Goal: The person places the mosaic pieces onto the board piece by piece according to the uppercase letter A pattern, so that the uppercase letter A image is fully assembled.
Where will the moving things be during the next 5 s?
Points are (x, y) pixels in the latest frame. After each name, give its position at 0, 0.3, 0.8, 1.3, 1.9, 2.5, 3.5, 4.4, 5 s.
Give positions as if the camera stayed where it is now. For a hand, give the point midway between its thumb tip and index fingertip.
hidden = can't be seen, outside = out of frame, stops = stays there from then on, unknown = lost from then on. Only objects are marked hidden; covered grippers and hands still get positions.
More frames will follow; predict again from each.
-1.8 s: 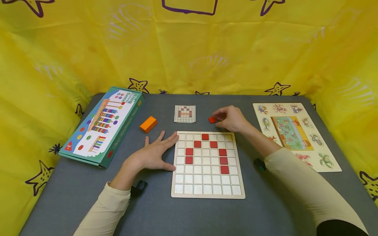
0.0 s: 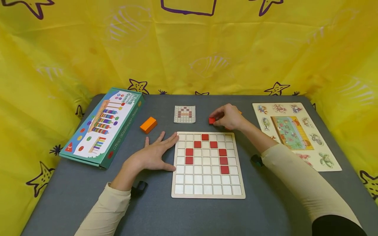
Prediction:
red square mosaic tile: (212, 121) (212, 123) (212, 126) (208, 132) (201, 143) (193, 158) (189, 168) stops
right hand: (210, 121) (211, 123) (210, 127) (206, 134) (199, 145) (192, 161) (187, 172) (187, 172) (188, 168)

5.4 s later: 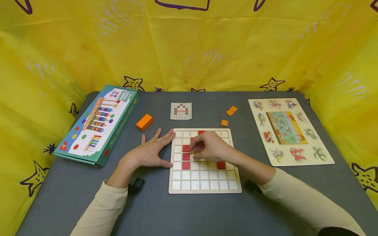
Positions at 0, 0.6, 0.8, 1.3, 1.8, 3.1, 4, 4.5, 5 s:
orange square mosaic tile: (224, 123) (224, 123) (224, 123) (224, 123) (224, 123) (224, 121) (221, 124) (216, 130) (211, 138)
right hand: (190, 156) (204, 138) (210, 132) (220, 124) (224, 123) (224, 122) (220, 126) (216, 132) (210, 139)

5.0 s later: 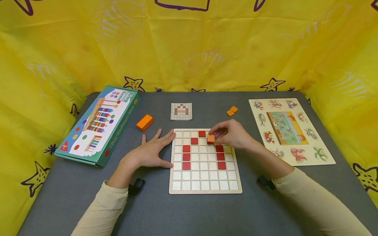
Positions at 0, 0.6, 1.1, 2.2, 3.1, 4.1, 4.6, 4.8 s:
orange square mosaic tile: (211, 138) (203, 149) (197, 155) (195, 157) stops
right hand: (210, 140) (202, 150) (197, 157) (193, 159) (195, 157) (206, 138) (221, 121) (225, 116)

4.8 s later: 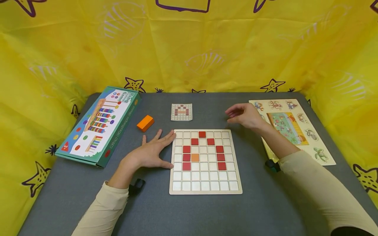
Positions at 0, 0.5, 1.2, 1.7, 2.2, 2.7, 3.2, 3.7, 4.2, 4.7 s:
orange square mosaic tile: (234, 110) (234, 110) (234, 110) (233, 110) (233, 110) (234, 111) (232, 114) (228, 119) (221, 127) (215, 136)
right hand: (226, 117) (233, 112) (234, 111) (233, 110) (232, 110) (233, 111) (231, 114) (227, 120) (220, 128) (214, 137)

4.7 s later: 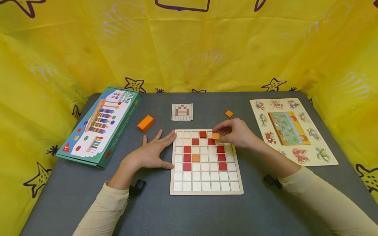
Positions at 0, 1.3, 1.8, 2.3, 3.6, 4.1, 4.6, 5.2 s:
orange square mosaic tile: (216, 136) (205, 156) stops
right hand: (215, 137) (204, 158) (203, 159) (203, 159) (208, 146) (215, 130) (224, 119) (228, 113)

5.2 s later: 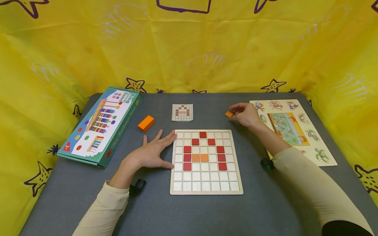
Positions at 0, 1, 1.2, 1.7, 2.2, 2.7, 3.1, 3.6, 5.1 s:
orange square mosaic tile: (229, 114) (229, 114) (229, 114) (230, 115) (230, 115) (227, 120) (225, 124) (219, 132) (213, 157)
right hand: (228, 114) (227, 114) (228, 114) (229, 114) (228, 116) (226, 120) (224, 124) (218, 134) (212, 159)

